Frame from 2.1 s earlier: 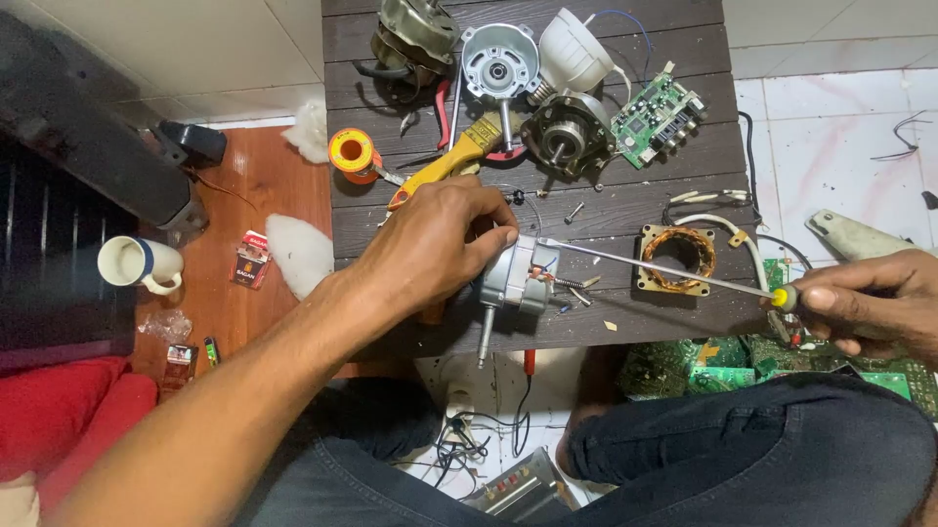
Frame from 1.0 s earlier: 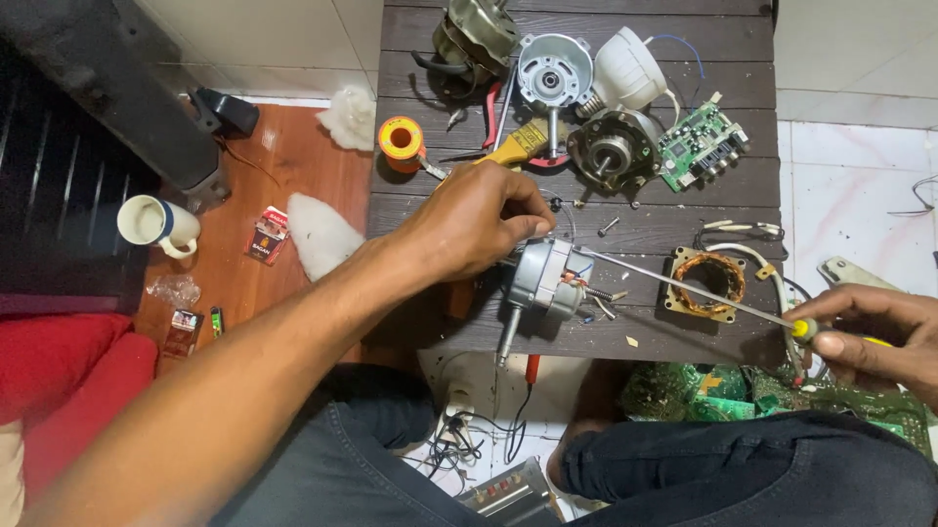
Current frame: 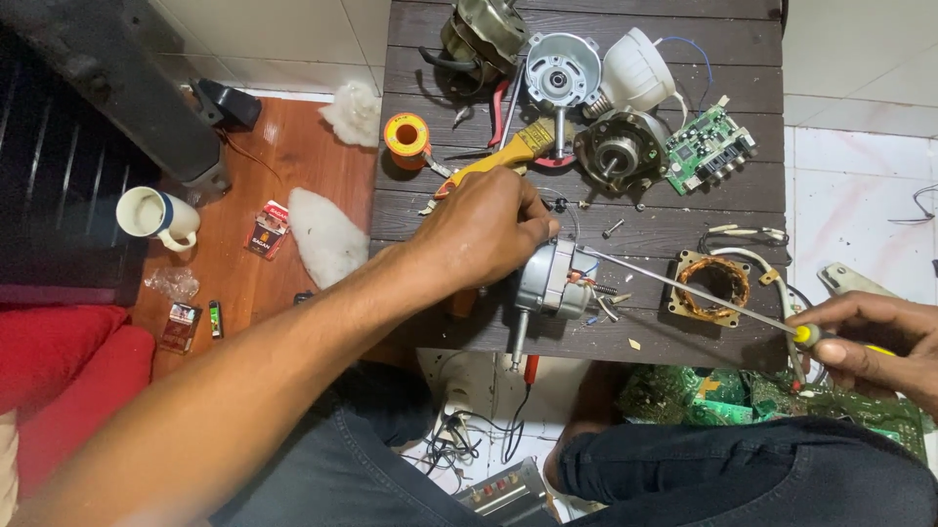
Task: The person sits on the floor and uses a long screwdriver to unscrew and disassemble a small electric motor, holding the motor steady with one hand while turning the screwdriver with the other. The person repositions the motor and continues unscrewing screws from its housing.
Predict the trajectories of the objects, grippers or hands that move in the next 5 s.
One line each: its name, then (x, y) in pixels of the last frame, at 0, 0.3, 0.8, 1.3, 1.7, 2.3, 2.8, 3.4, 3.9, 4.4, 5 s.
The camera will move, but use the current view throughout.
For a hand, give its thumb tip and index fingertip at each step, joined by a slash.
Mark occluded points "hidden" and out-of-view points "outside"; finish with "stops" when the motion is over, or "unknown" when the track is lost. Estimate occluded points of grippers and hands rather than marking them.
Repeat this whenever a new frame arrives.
long screwdriver with yellow and black handle: (762, 319) (764, 321) (764, 321) (765, 322) (766, 325) (773, 310) (769, 302) (774, 307) (770, 298) stops
right hand: (816, 352)/(797, 328) (820, 352)/(800, 329) (822, 355)/(800, 328) (822, 355)/(800, 328) (827, 395)/(813, 331) (851, 340)/(825, 312) (847, 350)/(847, 311) (853, 358)/(872, 303) (867, 345)/(877, 296) (867, 349)/(871, 293) (888, 336)/(887, 284)

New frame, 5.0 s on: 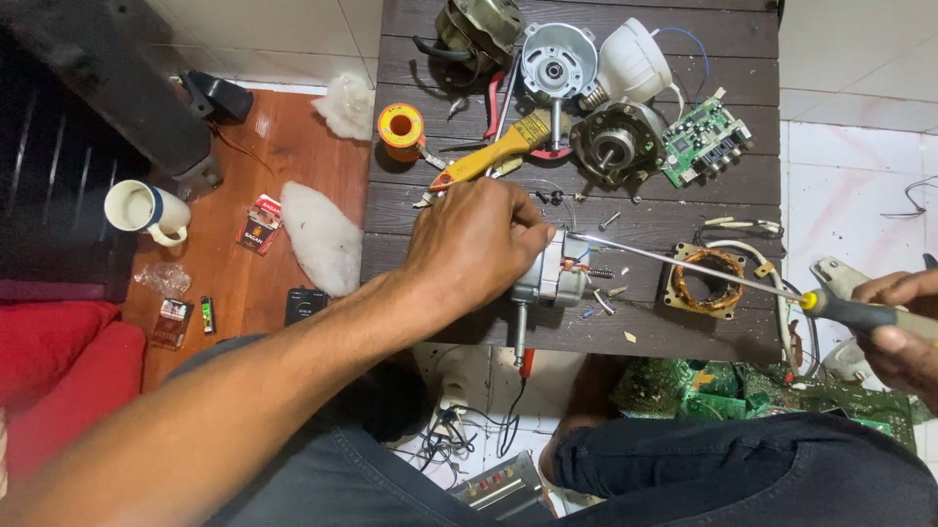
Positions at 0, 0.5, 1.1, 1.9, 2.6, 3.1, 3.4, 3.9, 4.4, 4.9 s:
long screwdriver with yellow and black handle: (767, 290) (763, 288) (769, 284) (766, 282) (765, 275) (776, 271) (782, 263) (780, 247) (787, 241) (775, 260)
right hand: (883, 334)/(882, 283) (874, 333)/(879, 287) (908, 299)/(871, 303) (907, 321)/(874, 299) (918, 296)/(885, 265) (927, 280)/(855, 299) (931, 289)/(922, 214) outside/(924, 196) outside/(916, 203) (926, 268)/(894, 223)

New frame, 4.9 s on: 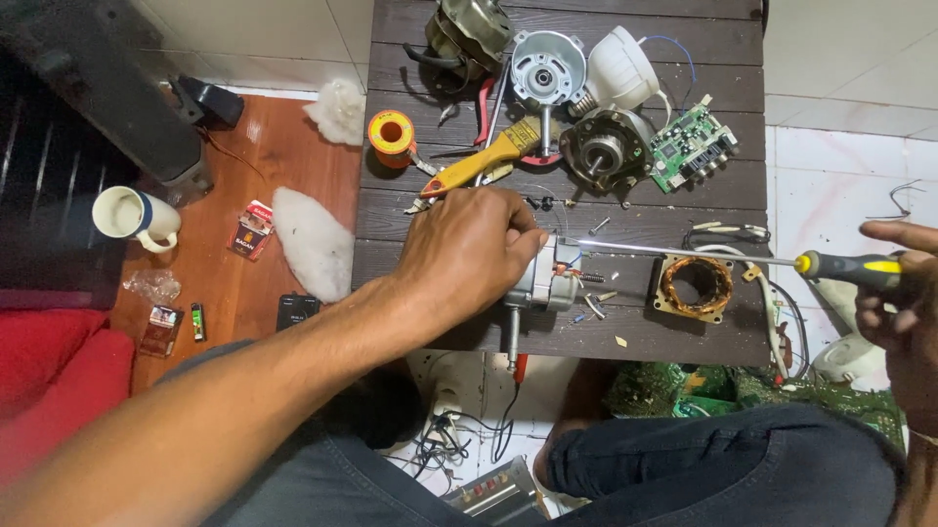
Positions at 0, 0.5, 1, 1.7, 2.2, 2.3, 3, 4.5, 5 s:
long screwdriver with yellow and black handle: (762, 261) (748, 274) (751, 284) (756, 280) (755, 280) (753, 281) (755, 278) (762, 273) (762, 269)
right hand: (906, 267)/(876, 223) (884, 295)/(856, 270) (907, 292)/(855, 335) (903, 316)/(859, 299) (898, 314)/(879, 295) (910, 294)/(864, 316) (929, 283)/(862, 322) outside/(868, 288) outside/(885, 247)

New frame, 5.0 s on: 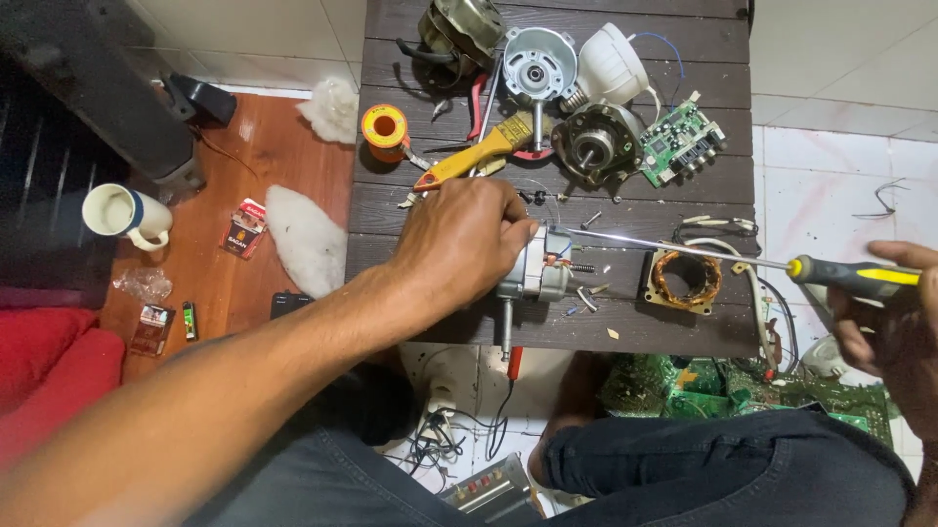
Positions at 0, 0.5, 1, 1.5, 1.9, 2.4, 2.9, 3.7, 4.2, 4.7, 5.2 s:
left hand: (522, 227)/(511, 230) (524, 225)/(510, 228) (521, 226)/(510, 226) (524, 228)/(511, 225) (524, 226)/(509, 225) (523, 226)/(510, 226) (522, 227)/(509, 226) (506, 225)/(499, 238) (500, 223)/(491, 240) (505, 219)/(490, 240) (507, 215)/(482, 248)
right hand: (926, 271)/(871, 237) (931, 274)/(903, 208) (928, 260)/(905, 210) (893, 271)/(879, 224) (927, 273)/(881, 284) (907, 272)/(867, 264) (920, 282)/(865, 269) (916, 271)/(862, 273) (929, 275)/(881, 262) (923, 277)/(875, 272) (924, 280)/(873, 275)

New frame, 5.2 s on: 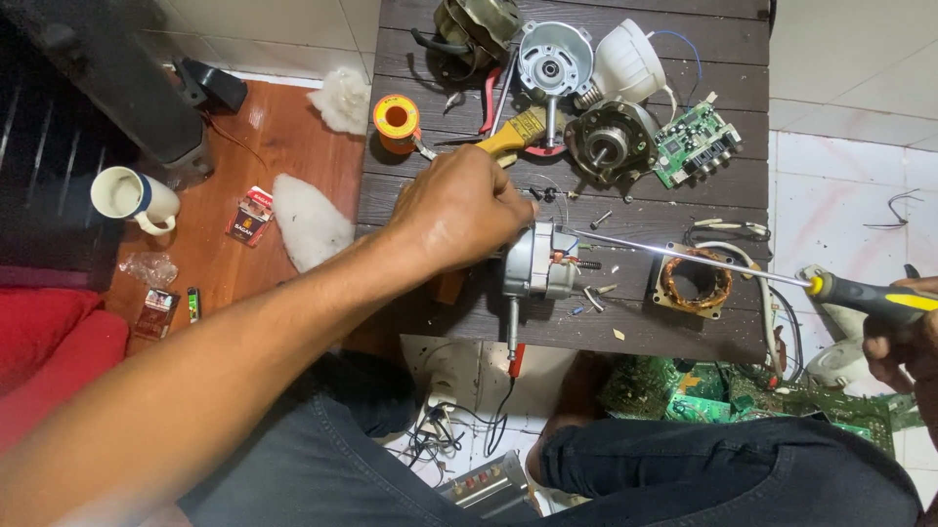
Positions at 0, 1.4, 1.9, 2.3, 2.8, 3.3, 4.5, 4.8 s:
long screwdriver with yellow and black handle: (772, 277) (765, 278) (761, 276) (757, 277) (760, 275) (762, 274) (763, 257) (772, 251)
left hand: (521, 210)/(494, 242) (512, 225)/(510, 228) (504, 221)/(506, 226) (501, 224)/(506, 229) (511, 225)/(508, 223) (509, 227)/(509, 224) (510, 222)/(507, 225) (514, 221)/(513, 224)
right hand: (934, 295)/(881, 288) (926, 301)/(862, 294) (920, 292)/(851, 305) (908, 304)/(853, 300) (915, 300)/(858, 290) (917, 298)/(853, 293) (920, 274)/(852, 268) (923, 282)/(865, 276)

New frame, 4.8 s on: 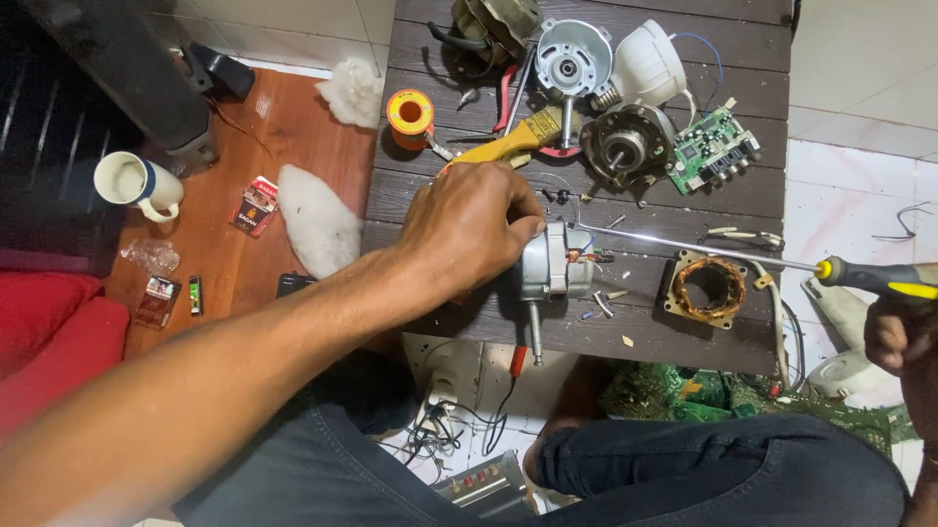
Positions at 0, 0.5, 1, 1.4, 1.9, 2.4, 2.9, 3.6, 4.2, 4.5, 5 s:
long screwdriver with yellow and black handle: (781, 262) (760, 252) (799, 280) (775, 294) (771, 289) (759, 295) (758, 295) (750, 294) (754, 291) (741, 287) (774, 298)
right hand: (935, 300)/(874, 291) (936, 266)/(868, 269) (908, 310)/(887, 296) (936, 295)/(873, 300) (927, 296)/(867, 310) (908, 314)/(849, 335) (902, 301)/(845, 335) (896, 307)/(838, 340) (907, 292)/(836, 340) (891, 309)/(848, 304) (915, 319)/(863, 317)

